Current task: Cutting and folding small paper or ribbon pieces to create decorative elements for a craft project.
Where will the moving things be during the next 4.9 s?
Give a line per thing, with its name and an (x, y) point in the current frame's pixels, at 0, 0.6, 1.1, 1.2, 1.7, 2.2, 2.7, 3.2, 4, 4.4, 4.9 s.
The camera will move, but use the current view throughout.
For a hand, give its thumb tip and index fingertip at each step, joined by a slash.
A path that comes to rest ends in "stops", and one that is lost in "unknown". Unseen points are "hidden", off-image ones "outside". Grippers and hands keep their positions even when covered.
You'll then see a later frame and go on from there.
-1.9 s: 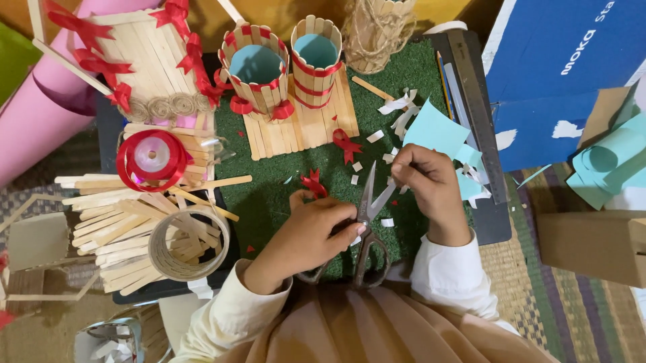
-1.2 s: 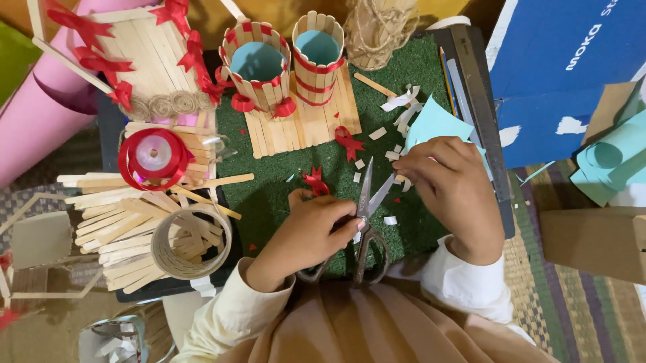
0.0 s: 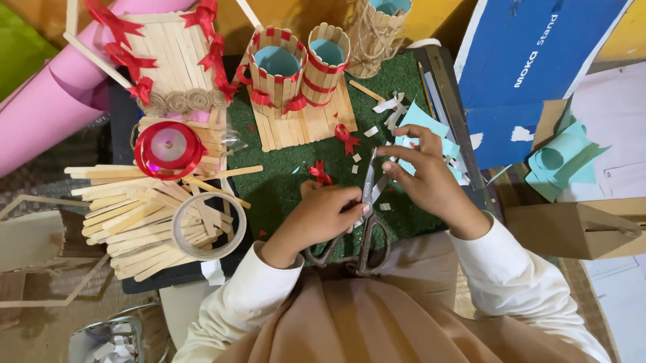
metal scissors with dark handles: (366, 210) (367, 210) (369, 209) (370, 208) (370, 207) (369, 206) (372, 208) (371, 197) (432, 212) (430, 217) (402, 132)
small red ribbon bow: (320, 173) (320, 173) (320, 173) (320, 173) (320, 173) (320, 173) (320, 173) (320, 173) (320, 173) (320, 168) (327, 132)
left hand: (361, 207)/(359, 214) (363, 205)/(361, 212) (364, 210)/(360, 213) (364, 209)/(361, 213) (365, 210)/(365, 209) (364, 205)/(365, 208) (366, 204)/(366, 210) (365, 191)/(364, 196) (311, 188)/(312, 187) (328, 185)/(326, 184) (329, 133)/(330, 137)
right hand: (385, 163)/(378, 150) (394, 153)/(388, 158) (393, 154)/(392, 159) (399, 147)/(391, 158) (409, 128)/(402, 143) (399, 168)/(396, 163) (405, 149)/(397, 171) (428, 166)/(440, 148) (400, 236)/(428, 229) (407, 242)/(427, 235) (371, 159)/(371, 146)

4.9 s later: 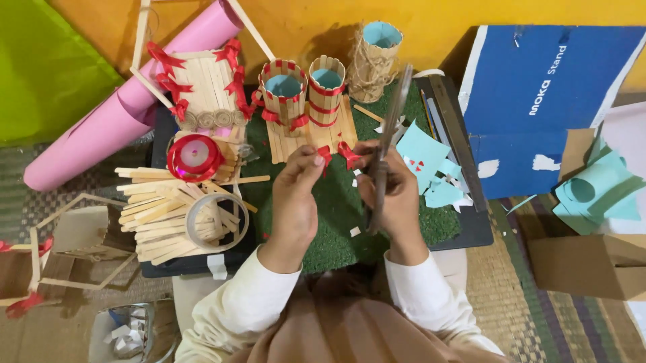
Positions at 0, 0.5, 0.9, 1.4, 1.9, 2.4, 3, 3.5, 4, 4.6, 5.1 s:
metal scissors with dark handles: (383, 156) (353, 164) (356, 172) (350, 167) (357, 165) (340, 183) (341, 190) (361, 170) stops
small red ribbon bow: (323, 155) (336, 168) (343, 182) (329, 175) (328, 173) (332, 176) (336, 180) (337, 185) (343, 191) (347, 184) (346, 185)
left hand: (319, 155)/(321, 158) (335, 165)/(336, 162) (341, 181)/(335, 182) (331, 174)/(322, 185) (330, 172)/(327, 176) (336, 182)/(328, 166) (336, 183)/(324, 165) (338, 187)/(329, 167) stops
right hand: (355, 178)/(358, 168) (328, 181)/(337, 175) (346, 196)/(348, 191) (334, 188)/(335, 187) (339, 182)/(340, 178) (334, 182)/(346, 183) (341, 184)/(345, 182) (341, 184)/(342, 181) (339, 189)/(345, 188) (345, 193)/(344, 190) (341, 195)/(343, 192)

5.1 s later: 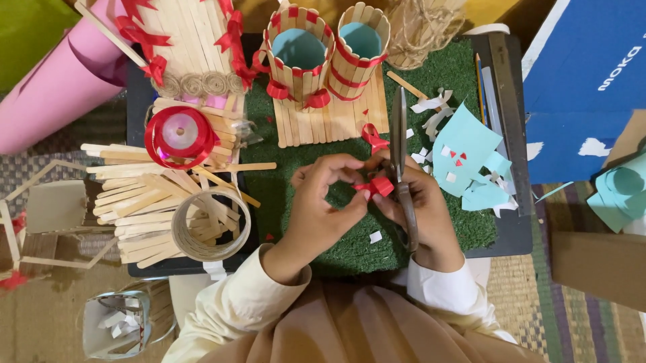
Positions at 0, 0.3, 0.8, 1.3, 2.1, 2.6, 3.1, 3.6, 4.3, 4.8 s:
metal scissors with dark handles: (401, 175) (402, 172) (404, 167) (398, 168) (395, 170) (391, 174) (388, 178) (386, 181) (393, 174) (391, 174)
small red ribbon bow: (378, 186) (380, 190) (374, 188) (378, 196) (373, 184) (370, 190) (371, 196) (370, 197) (355, 180) (361, 188)
left hand: (368, 194)/(363, 163) (366, 190)/(360, 162) (370, 193)/(364, 166) (377, 195)/(366, 165) (372, 188)/(362, 157) (372, 194)/(364, 163) (367, 199)/(366, 159) (383, 218)/(370, 158) (365, 187)/(359, 151) (373, 197)/(365, 153)
right hand: (370, 201)/(373, 193) (371, 202)/(372, 196) (374, 202)/(373, 197) (374, 203)/(375, 196) (369, 201)/(373, 198) (370, 208)/(374, 206) (366, 214)/(373, 200) (368, 209)/(378, 196) (371, 198)/(372, 197) (367, 202)/(372, 199)

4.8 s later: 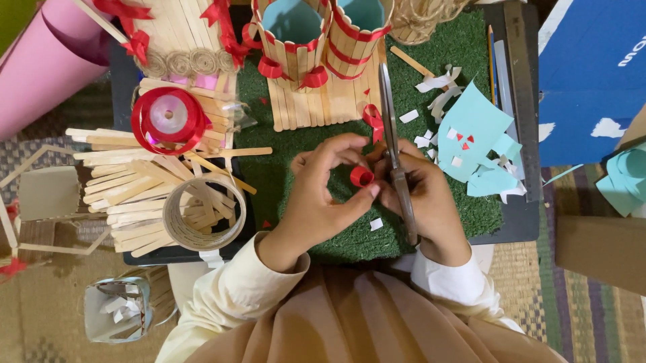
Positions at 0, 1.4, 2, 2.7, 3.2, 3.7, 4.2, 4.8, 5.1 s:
metal scissors with dark handles: (395, 161) (393, 159) (419, 206) (393, 260) (392, 255) (393, 247) (390, 250) (395, 251) (398, 245)
small red ribbon bow: (362, 176) (352, 168) (308, 149) (328, 187) (336, 187) (339, 186) (338, 185) (344, 190) (343, 189)
left hand: (375, 187)/(368, 139) (367, 180)/(363, 140) (335, 154)/(301, 123) (349, 199)/(313, 163) (359, 199)/(325, 165) (360, 198)/(324, 163) (359, 198)/(323, 163) (368, 203)/(333, 170) (367, 204)/(334, 171)
right hand: (369, 191)/(374, 188) (373, 184)/(375, 180) (420, 254)/(407, 218) (409, 314)/(380, 245) (403, 307)/(383, 245) (382, 290)/(385, 243) (394, 306)/(387, 247) (415, 319)/(385, 249) (414, 312)/(389, 249)

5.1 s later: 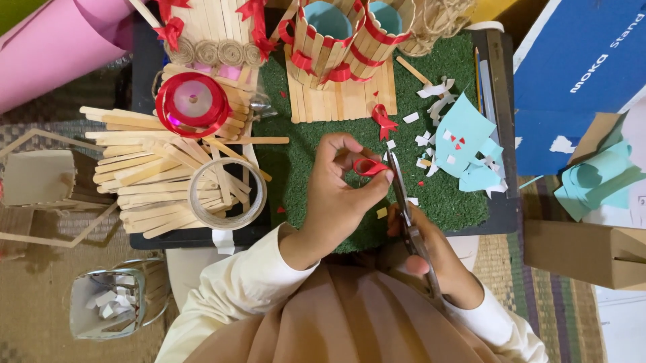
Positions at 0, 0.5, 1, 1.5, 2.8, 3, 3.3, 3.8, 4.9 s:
metal scissors with dark handles: (409, 223) (408, 224) (408, 224) (408, 225) (462, 157) stops
small red ribbon bow: (370, 167) (369, 165) (370, 166) (370, 167) (384, 186) (396, 176) (366, 163) (331, 152) (347, 183)
left hand: (391, 179)/(363, 151) (390, 176)/(359, 150) (391, 178)/(361, 152) (391, 178)/(361, 153) (387, 207)/(389, 158) (388, 197)/(392, 161) (376, 177)/(373, 146) (341, 172)/(344, 112) (356, 195)/(368, 144)
right hand: (422, 282)/(390, 236) (425, 284)/(388, 236) (423, 285)/(390, 238) (421, 289)/(389, 240) (393, 198)/(403, 170) (397, 186)/(410, 167) (424, 171)/(424, 151) (391, 137)/(380, 133) (386, 138)/(379, 128)

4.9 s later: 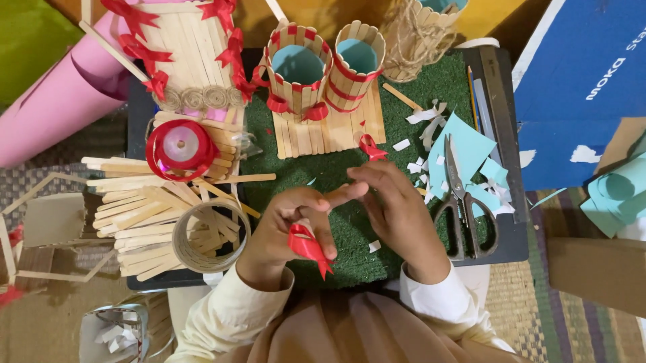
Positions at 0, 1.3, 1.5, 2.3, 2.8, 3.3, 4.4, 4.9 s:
small red ribbon bow: (308, 247) (292, 190) (314, 201) (337, 280) (344, 209) (346, 201) (337, 199) (348, 198)
small white piece of double-sided tape: hidden (356, 192) (381, 186) (382, 283) (360, 230) (365, 207) hidden hidden
left hand: (319, 258)/(328, 205) (301, 204)/(300, 151) (334, 208)/(326, 184) (342, 281)/(349, 273) (348, 224)/(345, 173) (350, 207)/(345, 182) (346, 203)/(346, 192) (349, 208)/(345, 185)
right hand: (361, 185)/(349, 178) (367, 192)/(362, 192) (386, 184)/(381, 188) (377, 276)/(370, 277) (367, 229)/(361, 230) (375, 207)/(375, 202) (356, 201)/(354, 196) (357, 203)/(366, 160)

